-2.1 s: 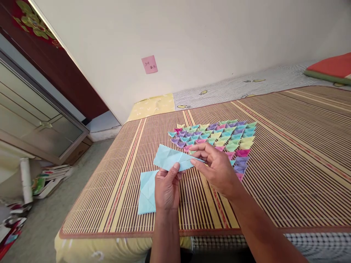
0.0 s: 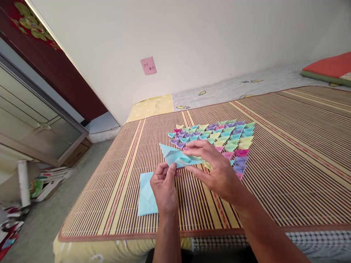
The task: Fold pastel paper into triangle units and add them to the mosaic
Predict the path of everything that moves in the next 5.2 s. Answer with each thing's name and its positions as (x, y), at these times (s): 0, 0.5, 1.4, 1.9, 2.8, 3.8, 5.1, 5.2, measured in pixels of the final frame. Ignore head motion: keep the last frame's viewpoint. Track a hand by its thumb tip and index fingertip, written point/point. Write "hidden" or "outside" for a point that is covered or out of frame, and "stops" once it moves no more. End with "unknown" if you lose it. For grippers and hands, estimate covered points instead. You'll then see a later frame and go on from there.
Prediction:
light blue folded origami paper: (179, 158) (179, 161) (179, 161) (177, 161) (194, 182) (192, 170) (185, 166) (186, 165)
left hand: (174, 162)/(173, 163) (173, 162)/(169, 165) (181, 164)/(181, 163) (180, 165)/(179, 162) (190, 177)/(193, 177) (179, 162)/(181, 155) (184, 174)/(177, 152) (183, 173)/(172, 150)
right hand: (188, 164)/(183, 157) (199, 166)/(190, 170) (193, 161)/(197, 167) (196, 160)/(201, 167) (191, 178)/(194, 176) (198, 162)/(193, 165) (191, 158)/(191, 161) (192, 157)/(193, 162)

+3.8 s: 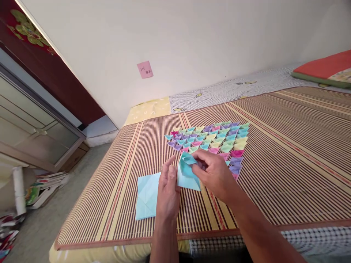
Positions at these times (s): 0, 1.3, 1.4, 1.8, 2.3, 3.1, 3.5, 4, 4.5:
light blue folded origami paper: (188, 172) (181, 168) (181, 168) (177, 172) (179, 180) (174, 184) (180, 184) (182, 187) (178, 185)
left hand: (175, 164)/(177, 157) (179, 177)/(173, 155) (178, 176)/(168, 153) (172, 168)/(173, 171) (169, 167)/(172, 162) (160, 165)/(178, 172) (169, 170)/(179, 175) (179, 177)/(183, 180) (175, 173)/(179, 184)
right hand: (193, 164)/(189, 167) (186, 160)/(187, 164) (187, 159)/(188, 164) (183, 163)/(185, 172) (181, 165)/(187, 174) (182, 181)/(174, 180) (183, 171)/(187, 179) (183, 173)/(189, 180) (183, 185)/(182, 182)

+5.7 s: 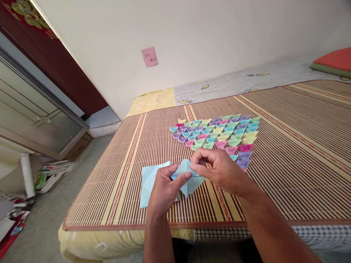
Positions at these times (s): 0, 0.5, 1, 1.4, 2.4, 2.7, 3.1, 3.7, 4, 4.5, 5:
light blue folded origami paper: (187, 178) (189, 180) (189, 180) (190, 179) (184, 174) (186, 175) (188, 177) (187, 175) (194, 178) (198, 168) (189, 151)
left hand: (193, 173)/(192, 176) (194, 174)/(190, 183) (197, 175)/(190, 184) (198, 174)/(193, 182) (187, 167)/(180, 172) (187, 166)/(178, 170) (187, 164)/(184, 164) (182, 161)/(179, 167) (187, 169)/(181, 174) (190, 169)/(185, 173) (185, 159)/(183, 165)
right hand: (191, 166)/(196, 171) (190, 170)/(193, 172) (190, 169)/(197, 170) (190, 167)/(188, 162) (188, 164)/(198, 172) (188, 163)/(198, 171) (188, 165)/(192, 167) (185, 166)/(194, 172) (189, 157)/(206, 169) (194, 153)/(202, 165) (191, 150)/(195, 157)

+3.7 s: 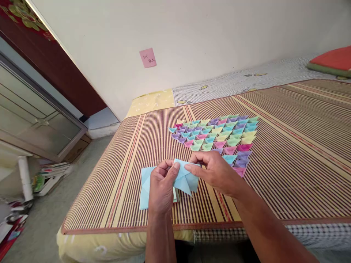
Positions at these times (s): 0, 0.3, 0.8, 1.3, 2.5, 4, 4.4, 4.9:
light blue folded origami paper: (186, 176) (194, 179) (197, 169) (188, 152) (192, 157) (189, 160) (186, 161) (189, 163)
left hand: (181, 162)/(178, 168) (186, 170)/(180, 175) (189, 170)/(184, 174) (185, 160)/(183, 165) (197, 165)/(193, 161) (191, 164)/(188, 164) (190, 164)/(185, 165) (192, 166)/(186, 167)
right hand: (184, 167)/(193, 173) (188, 158)/(205, 169) (193, 154)/(201, 166) (190, 151)/(194, 158) (189, 159)/(189, 157) (189, 161)/(191, 162) (188, 160)/(191, 157) (193, 159)/(196, 161)

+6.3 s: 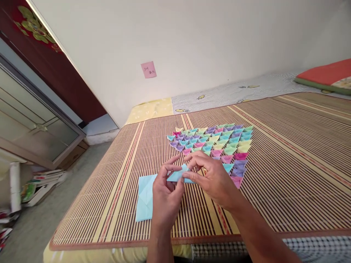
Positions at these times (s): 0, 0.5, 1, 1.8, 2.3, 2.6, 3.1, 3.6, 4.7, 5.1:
light blue folded origami paper: (181, 175) (182, 176) (182, 177) (183, 179) (176, 171) (174, 171) (184, 169) (191, 166) (182, 172) (182, 171)
left hand: (186, 174)/(181, 172) (189, 175)/(184, 168) (193, 177)/(188, 176) (193, 179)/(188, 183) (181, 172)/(176, 175) (179, 174)/(176, 174) (188, 173)/(183, 177) (184, 171)/(185, 179) (178, 168)/(176, 170) (178, 168)/(175, 169)
right hand: (183, 171)/(189, 175) (184, 170)/(188, 175) (183, 172)/(188, 176) (184, 174)/(182, 166) (178, 173)/(186, 177) (186, 166)/(192, 175) (183, 167)/(187, 173) (187, 163)/(192, 170) (182, 173)/(186, 176) (183, 169)/(185, 175)

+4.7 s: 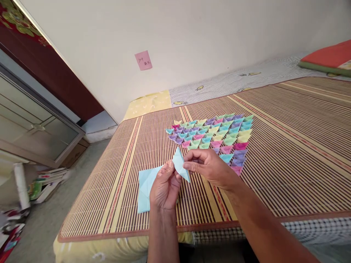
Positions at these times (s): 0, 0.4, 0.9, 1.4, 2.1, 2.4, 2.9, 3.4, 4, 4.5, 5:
light blue folded origami paper: (180, 164) (181, 163) (179, 162) (181, 160) (179, 164) (184, 157) (186, 157) (185, 163) (184, 167) (185, 161) (187, 165)
left hand: (177, 161)/(174, 163) (176, 160)/(173, 161) (178, 160)/(175, 161) (177, 159)/(175, 157) (164, 159)/(176, 161) (169, 158)/(181, 159) (188, 163)/(182, 154) (175, 162)/(173, 161) (177, 162)/(171, 160) (189, 163)/(186, 169) (191, 164)/(191, 174)
right hand: (180, 165)/(184, 168) (181, 161)/(183, 167) (183, 163)/(174, 163) (183, 160)/(179, 163) (188, 157)/(175, 162) (191, 152)/(183, 153) (187, 150)/(184, 153) (192, 155)/(178, 156) (179, 167)/(185, 171) (182, 158)/(185, 163) (182, 157)/(185, 164)

